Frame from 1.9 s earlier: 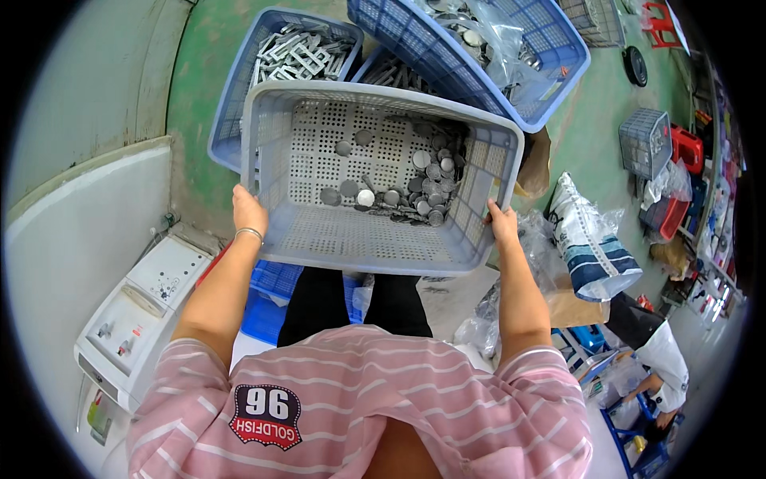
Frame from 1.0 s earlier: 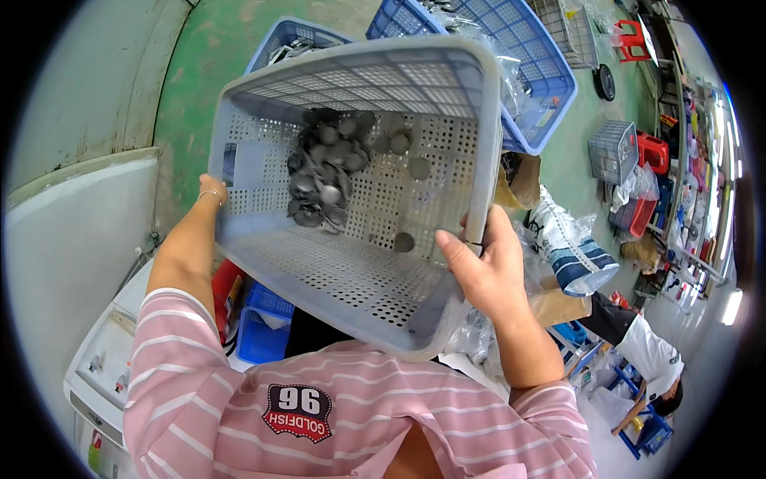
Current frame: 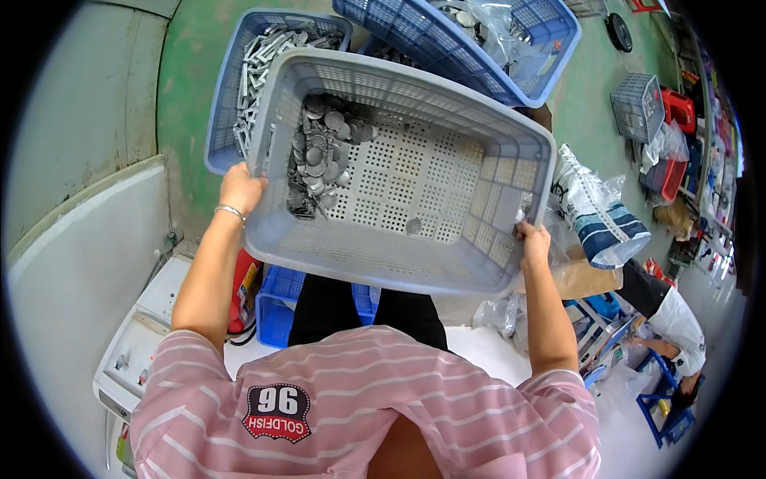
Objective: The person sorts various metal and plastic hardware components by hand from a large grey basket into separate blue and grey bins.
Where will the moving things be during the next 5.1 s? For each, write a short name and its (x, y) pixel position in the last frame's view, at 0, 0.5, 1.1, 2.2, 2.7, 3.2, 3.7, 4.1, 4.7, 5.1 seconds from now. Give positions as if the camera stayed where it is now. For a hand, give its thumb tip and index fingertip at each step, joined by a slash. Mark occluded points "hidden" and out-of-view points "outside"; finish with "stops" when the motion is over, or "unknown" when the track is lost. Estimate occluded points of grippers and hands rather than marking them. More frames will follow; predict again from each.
large grey perforated basket: (397, 174) (428, 162) (419, 159) (413, 144) (399, 148) (400, 150) (416, 157) (417, 153) (414, 151) (405, 145)
small handful of grey metal discs: hidden hidden hidden (390, 125) (421, 147) (410, 136) (436, 155) (468, 17) hidden hidden
clear plastic bag of metal discs: (488, 26) (488, 26) (488, 26) (488, 26) (488, 26) (488, 26) (488, 26) (488, 26) (459, 6) (450, 12)
left hand: (262, 182)/(260, 176) (302, 146)/(293, 136) (305, 131)/(289, 118) (313, 125)/(301, 116) (319, 73)/(319, 68) (315, 118)/(309, 111) (315, 127)/(305, 121) (317, 125)/(304, 114) (313, 126)/(303, 117) (307, 110)/(299, 103)
right hand: (521, 223)/(521, 220) (526, 214)/(537, 208) (412, 210)/(423, 207) (393, 131)/(397, 119) (419, 145)/(416, 144) (401, 135)/(406, 140) (435, 133)/(433, 126) (457, 12)/(461, 13) (473, 34)/(475, 35) (394, 117)/(398, 115)

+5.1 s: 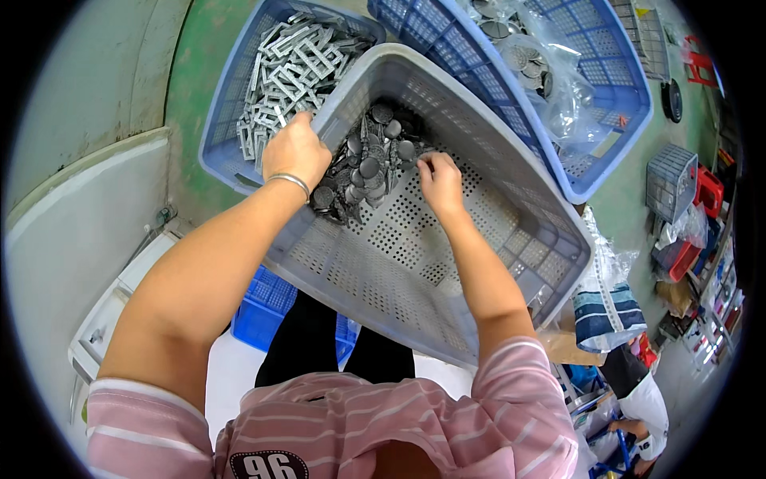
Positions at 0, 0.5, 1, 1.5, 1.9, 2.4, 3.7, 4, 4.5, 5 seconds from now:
large grey perforated basket: (421, 210) (415, 208) (412, 202) (412, 201) (420, 200) (416, 212) (404, 208) stops
small handful of grey metal discs: hidden (401, 149) (409, 154) (402, 181) (399, 169) (536, 64) hidden hidden hidden hidden
left hand: (313, 140)/(307, 127) (317, 159)/(306, 140) (319, 141)/(308, 125) (320, 136)/(309, 119) stops
right hand: (419, 162)/(424, 160) (399, 151)/(401, 146) (407, 137)/(404, 135) (394, 170)/(401, 174) (400, 165)/(404, 160) (527, 74)/(529, 64) (392, 168)/(383, 155) (384, 150)/(374, 139) (419, 197)/(408, 183) (401, 161)/(391, 148)

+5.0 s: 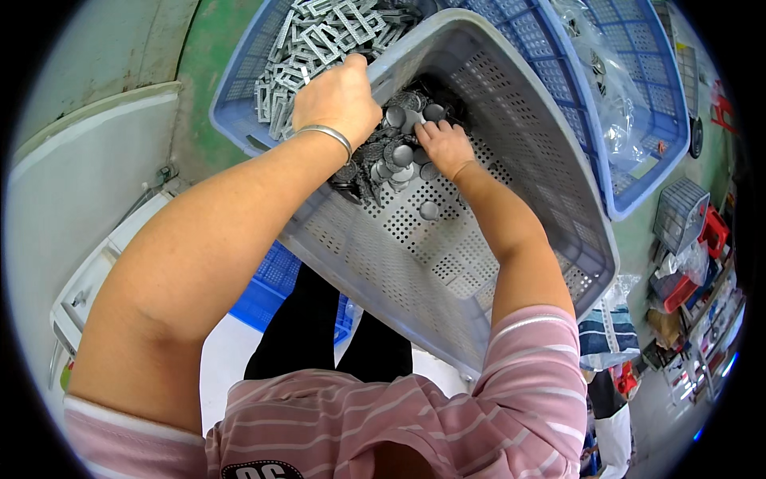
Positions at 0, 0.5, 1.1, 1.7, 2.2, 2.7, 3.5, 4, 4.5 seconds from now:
large grey perforated basket: (440, 194) (441, 193) (446, 196) (449, 193) (452, 196) (465, 204) (467, 216) (450, 193) (439, 191)
bunch of thin dark metal pieces: hidden (462, 144) (458, 196) (460, 194) (433, 169) (476, 203) hidden hidden hidden
left hand: (363, 94)/(356, 76) (360, 95)/(354, 75) (361, 94)/(355, 71) (358, 95)/(350, 69) (356, 95)/(348, 70) (355, 99)/(345, 69) (341, 105)/(330, 85) (362, 95)/(355, 73) (363, 100)/(356, 77)
right hand: (431, 144)/(423, 129) (448, 149)/(451, 153) (451, 203)/(454, 198) (457, 187)/(455, 185) (431, 150)/(435, 165) (458, 208)/(459, 192) (623, 217)/(624, 215) (400, 153)/(415, 148) (408, 154)/(421, 156)

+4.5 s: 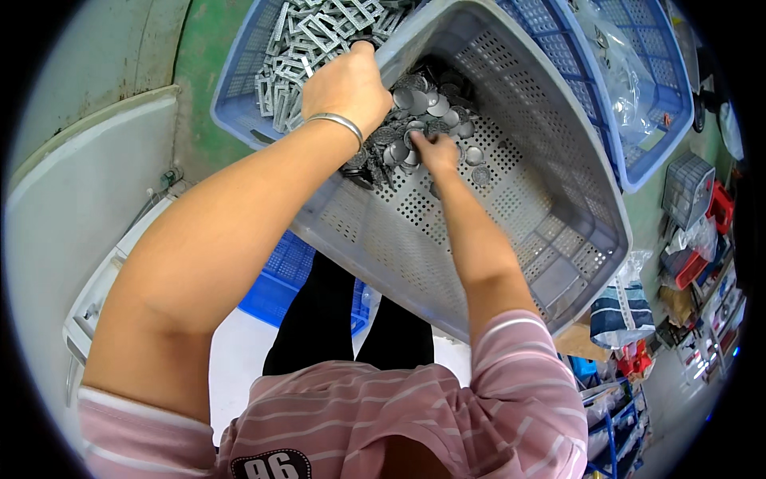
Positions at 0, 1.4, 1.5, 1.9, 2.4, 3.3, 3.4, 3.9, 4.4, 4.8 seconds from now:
large grey perforated basket: (455, 170) (468, 177) (466, 176) (473, 179) (470, 189) (437, 161) (446, 171) (469, 191) (467, 182) (466, 181)
small handful of grey metal discs: hidden (472, 185) (478, 185) (491, 194) (603, 327) hidden hidden hidden hidden hidden
stack of grey metal discs: hidden hidden hidden hidden hidden hidden hidden hidden (477, 178) (476, 156)
left hand: (372, 82)/(362, 60) (363, 77)/(350, 52) (359, 75)/(347, 50) (352, 74)/(343, 45) (354, 49)/(346, 31) (325, 23)/(322, 17) (332, 32)/(330, 24) (354, 49)/(347, 34) (358, 54)/(353, 37) (358, 56)/(352, 39)
right hand: (417, 136)/(430, 138) (468, 175)/(466, 168) (476, 175)/(472, 167) (493, 182)/(488, 172) (613, 331)/(610, 315) (467, 317)/(464, 316) (499, 332)/(497, 331) (501, 187)/(505, 185) (471, 180)/(483, 182) (469, 162)/(483, 145)

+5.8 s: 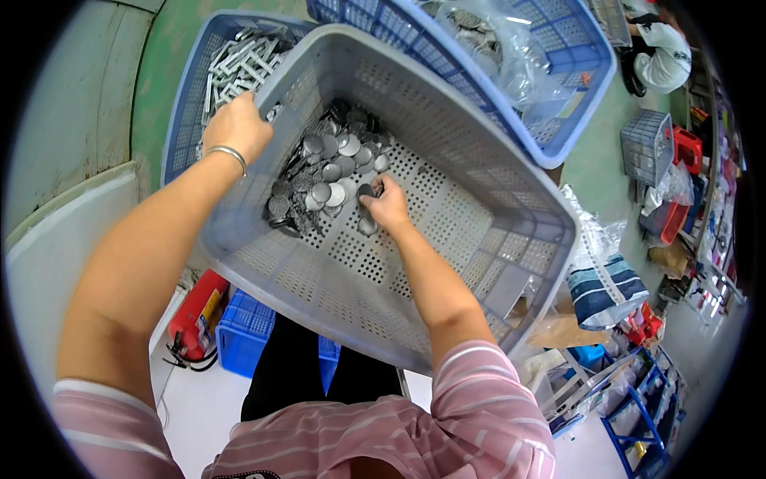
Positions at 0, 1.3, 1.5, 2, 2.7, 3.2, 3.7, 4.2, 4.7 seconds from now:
large grey perforated basket: (385, 201) (384, 214) (385, 215) (381, 216) (384, 203) stops
stack of grey metal discs: (369, 193) (366, 226) (370, 226) (381, 229) (308, 149) (346, 184) (296, 277) (292, 277) (287, 287)
left hand: (252, 121)/(249, 109) (256, 113)/(255, 97) (257, 114)/(257, 97) (268, 158)/(248, 143) (256, 186)/(239, 171) (286, 223)/(296, 219) (302, 253)/(310, 252) (281, 254)/(298, 249) (283, 261)/(295, 252)
right hand: (365, 197)/(376, 185) (369, 225)/(370, 213) (363, 231)/(369, 219) (380, 233)/(388, 225) (302, 157)/(309, 139) (333, 179)/(339, 170) (353, 197)/(351, 183) (327, 219)/(337, 213) (322, 162)/(333, 165)

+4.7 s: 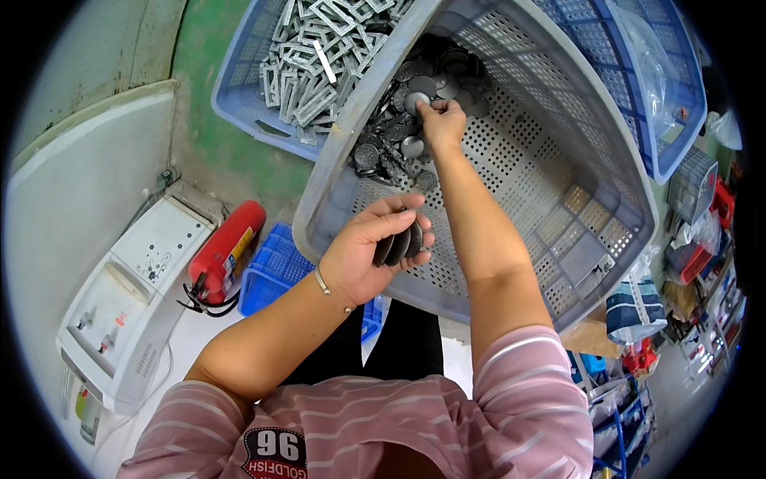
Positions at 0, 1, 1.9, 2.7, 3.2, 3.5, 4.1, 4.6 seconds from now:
stack of grey metal discs: (399, 242) (409, 246) (399, 220) (403, 233) (447, 203) (596, 182) hidden hidden
left hand: (402, 209)/(416, 201) (400, 215)/(421, 218) (392, 193)/(407, 192) (407, 212)/(411, 198) (457, 224)/(439, 176) (511, 259)/(520, 196) (349, 160)/(318, 125) (402, 184)/(388, 174)
right hand: (421, 107)/(432, 113) (394, 102)/(409, 83) (461, 144)/(457, 140) (420, 162)/(415, 150) (457, 183)/(432, 175) (622, 169)/(608, 144) (507, 139)/(508, 128) (432, 154)/(440, 151)

